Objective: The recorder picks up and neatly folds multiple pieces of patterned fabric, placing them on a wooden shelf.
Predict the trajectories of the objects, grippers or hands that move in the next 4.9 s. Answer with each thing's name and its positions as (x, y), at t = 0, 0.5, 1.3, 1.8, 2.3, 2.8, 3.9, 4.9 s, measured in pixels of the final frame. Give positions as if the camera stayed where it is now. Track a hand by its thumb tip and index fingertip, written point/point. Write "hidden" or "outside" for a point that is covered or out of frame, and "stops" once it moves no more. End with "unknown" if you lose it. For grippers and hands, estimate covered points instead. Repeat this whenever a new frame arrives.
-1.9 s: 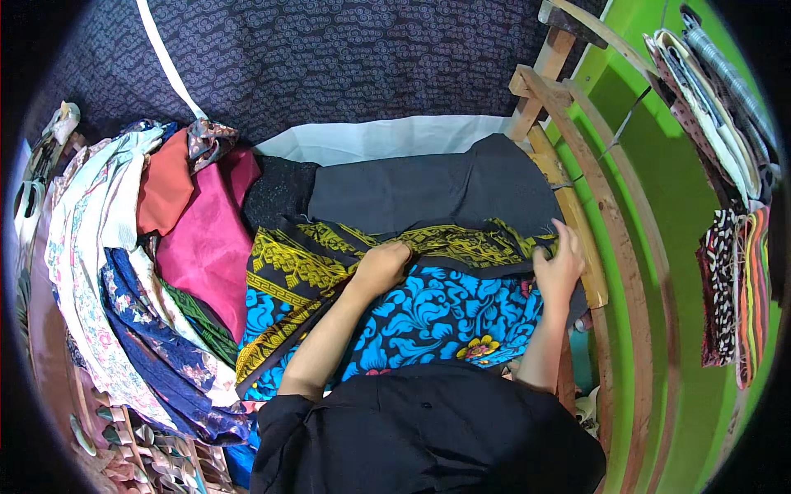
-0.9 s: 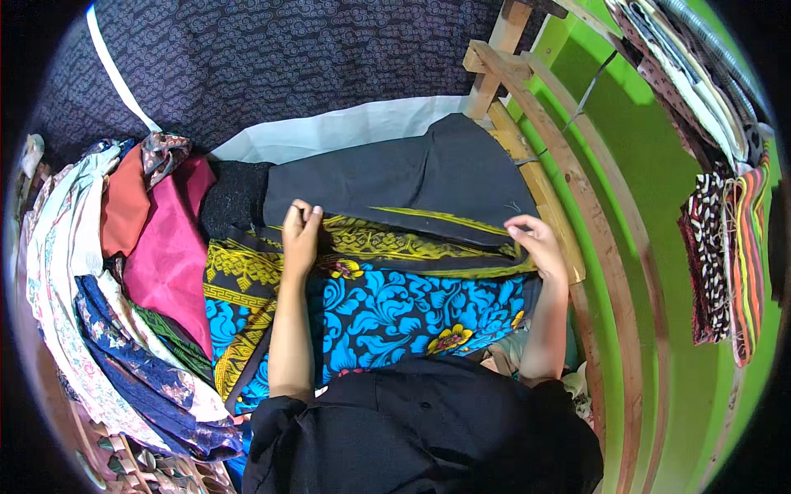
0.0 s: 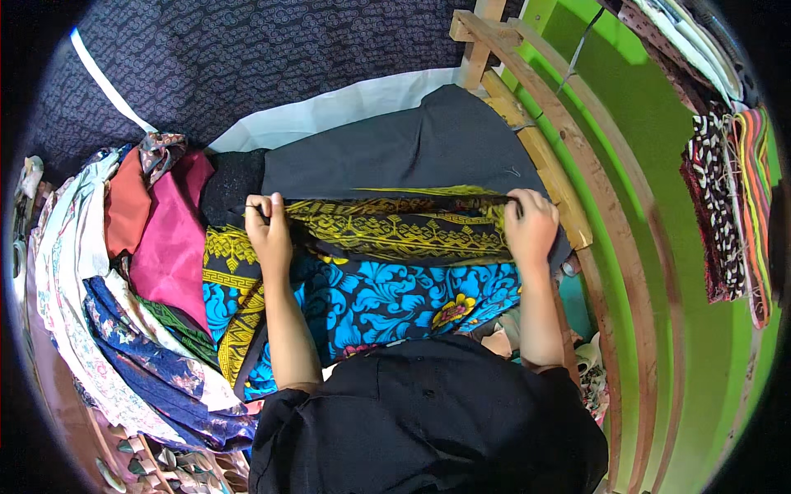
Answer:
blue floral batik cloth with gold border: (371, 278) (375, 284) (277, 390) (286, 483) (306, 408) (277, 444) (287, 418) (291, 453)
left hand: (276, 196)/(270, 214) (277, 181)/(265, 194) (74, 296)/(72, 285) (84, 399)/(84, 393) (148, 406)/(153, 385) (278, 456)/(274, 448) (279, 489)/(289, 477) (188, 465)/(198, 460)
right hand: (516, 201)/(515, 194) (559, 245)/(558, 218) (657, 299)/(675, 278) (657, 308)/(665, 291) (537, 238)/(535, 235) (287, 477)/(280, 462) (276, 331)/(277, 297) (372, 399)/(359, 388)

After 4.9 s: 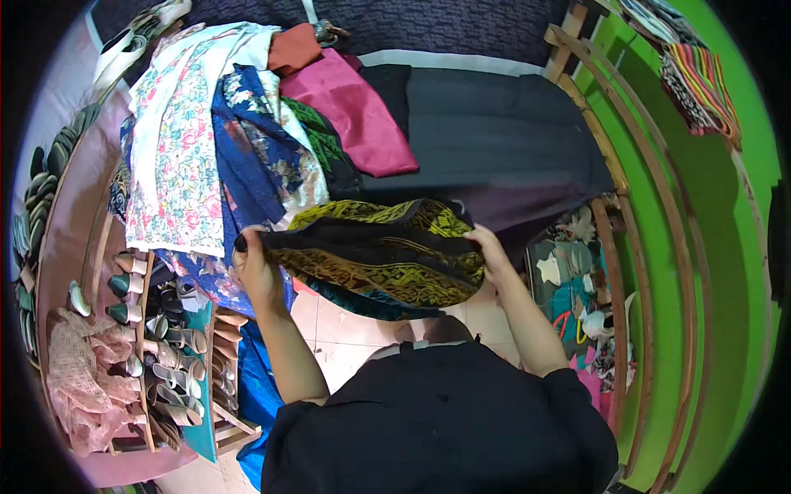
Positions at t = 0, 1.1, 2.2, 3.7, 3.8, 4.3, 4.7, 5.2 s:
blue floral batik cloth with gold border: (377, 257) (439, 385) (459, 383) (452, 365) (453, 364) (454, 345) (455, 337) (434, 365)
left hand: (244, 231)/(258, 233) (418, 375)/(425, 366) (449, 387)/(445, 387) (486, 398)/(471, 382) (482, 417)/(477, 381) (362, 300)/(371, 282) (331, 283)/(339, 270) (287, 263)/(294, 249)
right hand: (468, 234)/(456, 225) (466, 386)/(481, 354) (485, 361)/(478, 359) (479, 377)/(480, 367) (480, 371)/(481, 366) (553, 286)/(544, 296) (579, 310)/(575, 297) (551, 379)/(551, 366)

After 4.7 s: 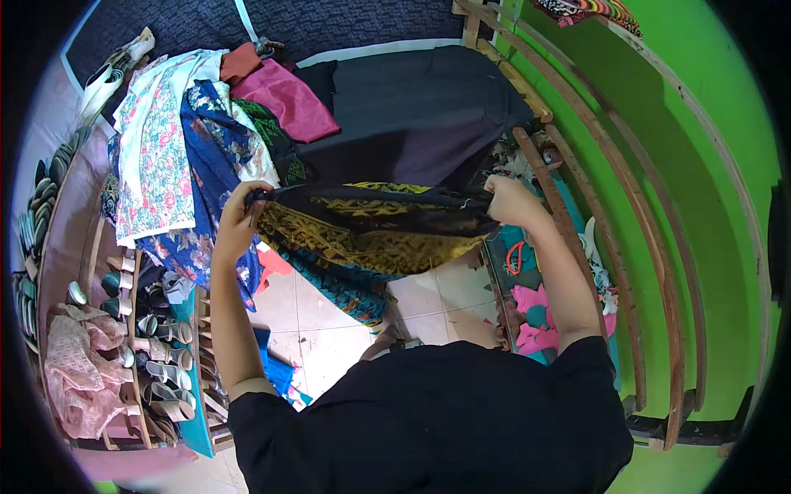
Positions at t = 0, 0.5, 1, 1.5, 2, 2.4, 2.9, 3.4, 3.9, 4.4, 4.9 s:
blue floral batik cloth with gold border: (371, 237) (347, 254) (347, 262) (374, 257) (372, 243) (383, 246) (394, 217) (395, 213) (399, 199) (393, 211) (393, 228)
left hand: (262, 202)/(266, 189) (232, 197)/(236, 184) (227, 208)/(229, 195) (234, 225)/(234, 214) (237, 197)/(235, 190) (258, 202)/(257, 195) (244, 140)/(243, 119) (261, 60)/(260, 67) (322, 67)/(305, 52) (299, 215)/(298, 212) (310, 247)/(298, 240)
right hand: (500, 207)/(493, 197) (472, 260)/(466, 244) (486, 248)/(483, 235) (513, 200)/(515, 192) (561, 167)/(554, 149) (540, 185)/(525, 171) (557, 138)/(548, 121) (585, 153)/(591, 136) (515, 130)/(543, 114) (468, 225)/(482, 214) (471, 283)/(481, 280)

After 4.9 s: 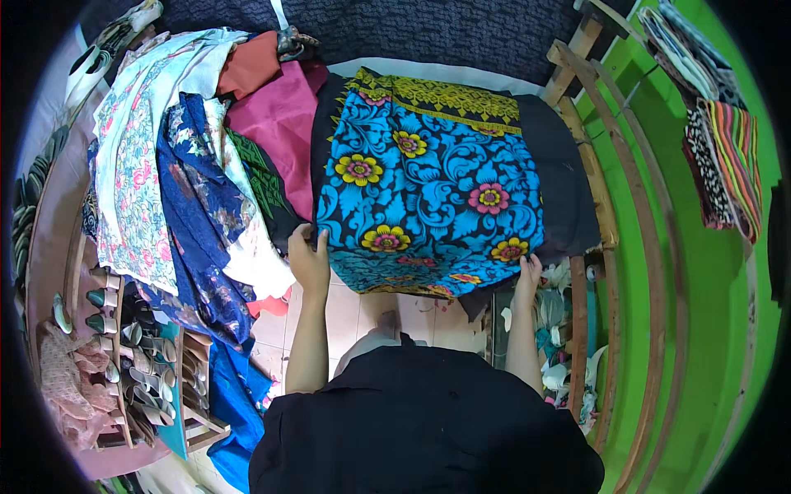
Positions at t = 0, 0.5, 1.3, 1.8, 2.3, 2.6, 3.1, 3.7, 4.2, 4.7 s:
blue floral batik cloth with gold border: (426, 198) (429, 208) (428, 213) (425, 213) (426, 216) (426, 216) (428, 206) (437, 246) (420, 290) (375, 411)
left hand: (325, 232)/(310, 226) (328, 229)/(314, 232) (334, 236)/(323, 235) (328, 243)/(322, 249) (317, 239)/(319, 244) (307, 223)/(307, 238) (321, 233)/(321, 237) (281, 255)/(294, 275) (282, 311)/(291, 328) (222, 393)/(236, 401)
right hand: (525, 256)/(531, 253) (527, 257)/(523, 256) (529, 266)/(527, 262) (527, 264)/(521, 262) (530, 259)/(525, 253) (530, 252)/(527, 248) (518, 268)/(511, 261) (563, 284)/(554, 278) (547, 338)/(540, 351) (553, 430)/(545, 418)

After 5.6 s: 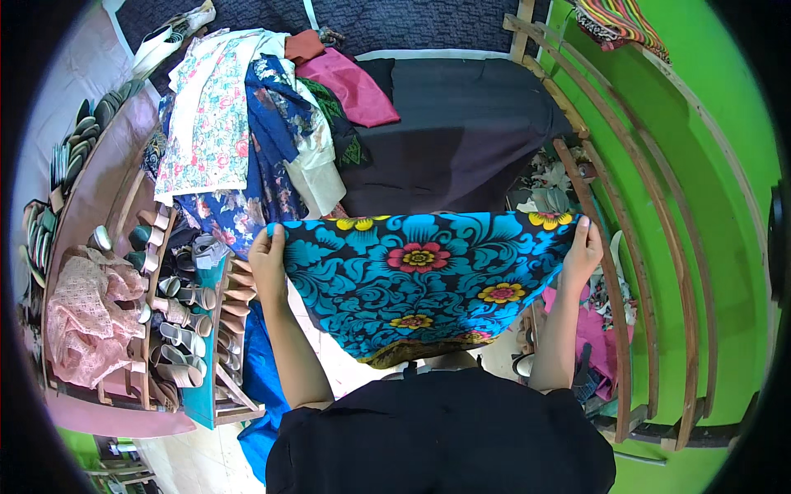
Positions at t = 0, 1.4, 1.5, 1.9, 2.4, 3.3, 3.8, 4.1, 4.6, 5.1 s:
blue floral batik cloth with gold border: (420, 278) (465, 69) (458, 66) (448, 91) (451, 115) (450, 154) (453, 144) (456, 118) (459, 44) outside
left hand: (274, 221)/(284, 238) (333, 6)/(342, 8) outside/(342, 2) (355, 7)/(361, 11) (373, 4)/(379, 10) (332, 178)/(338, 184) (353, 160)/(349, 173) (355, 55)/(362, 63) outside outside
right hand: (586, 217)/(576, 223) (569, 54)/(580, 42) (564, 45)/(573, 35) (552, 46)/(563, 41) (563, 54)/(571, 46) (564, 212)/(559, 204) (568, 179)/(569, 173) (584, 89)/(579, 83) (579, 10)/outside (615, 47)/(611, 39)

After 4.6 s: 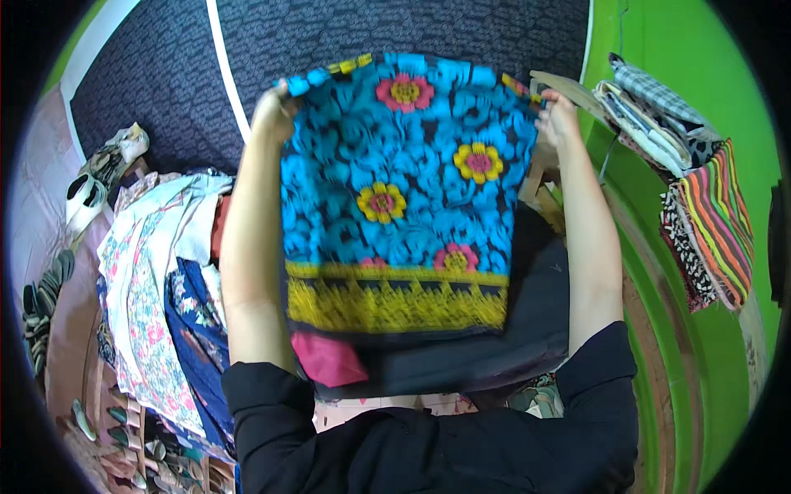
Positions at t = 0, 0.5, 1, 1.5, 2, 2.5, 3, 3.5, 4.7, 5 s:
blue floral batik cloth with gold border: (402, 198) (412, 181) (441, 388) (438, 389) (411, 298) (400, 302) (411, 317) (415, 312) (440, 328) (441, 325)
left hand: (284, 78)/(300, 81) (208, 179)/(221, 173) (296, 457)/(301, 438) (283, 478)/(287, 431) (306, 282)/(295, 267) (357, 257)/(353, 235) (405, 287)/(393, 267) (379, 300)/(375, 284) (425, 354)/(420, 329) (425, 366)/(417, 340)
right hand: (544, 107)/(541, 92) (607, 188)/(602, 177) (608, 378)/(604, 370) (605, 358)/(606, 348) (523, 217)/(523, 214) (473, 228)/(475, 211) (461, 269)/(477, 245) (484, 263)/(484, 255) (501, 332)/(504, 312) (510, 343)/(526, 323)

